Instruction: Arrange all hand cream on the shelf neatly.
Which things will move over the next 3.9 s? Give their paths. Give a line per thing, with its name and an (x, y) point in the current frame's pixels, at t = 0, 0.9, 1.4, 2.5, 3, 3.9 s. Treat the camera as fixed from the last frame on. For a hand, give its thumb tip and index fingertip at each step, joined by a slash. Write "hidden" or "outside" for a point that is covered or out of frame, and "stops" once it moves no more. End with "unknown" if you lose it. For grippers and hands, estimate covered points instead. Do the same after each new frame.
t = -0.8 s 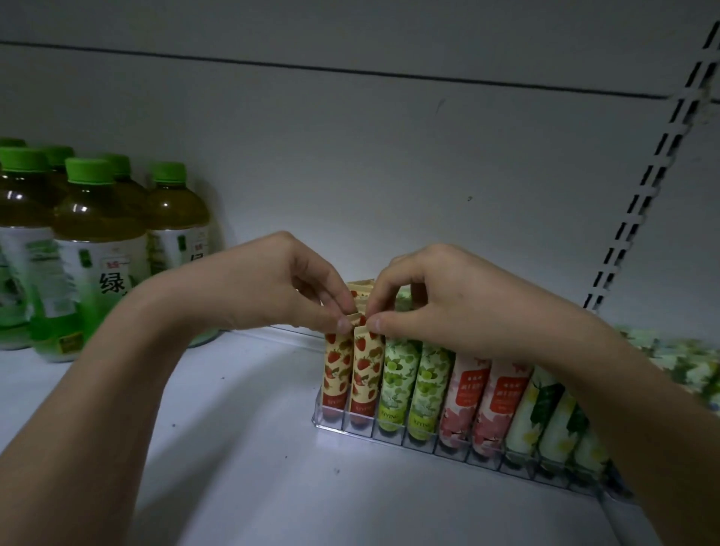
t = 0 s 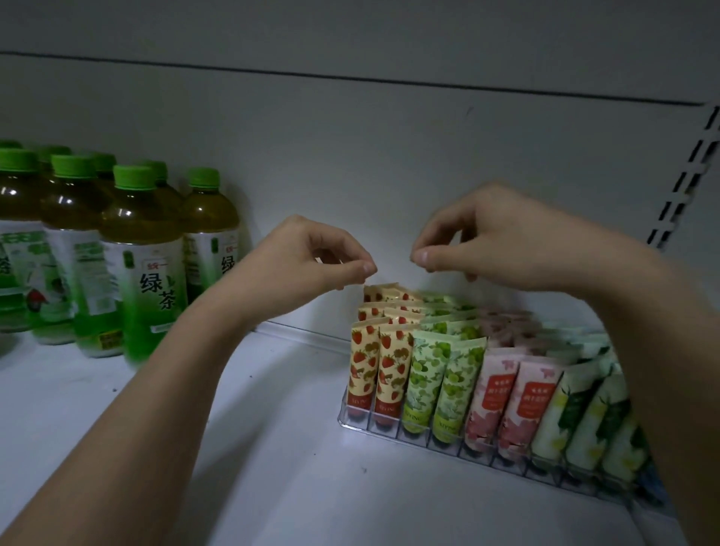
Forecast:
left hand: (376, 264)/(380, 267) (370, 310)/(378, 306) (371, 334)/(381, 326) (371, 284)/(374, 286) (375, 281)/(377, 282) (368, 283)/(377, 285)
right hand: (409, 252)/(410, 262) (388, 310)/(384, 315) (393, 330)/(389, 328) (400, 286)/(397, 290) (410, 286)/(400, 285) (415, 276)/(397, 283)

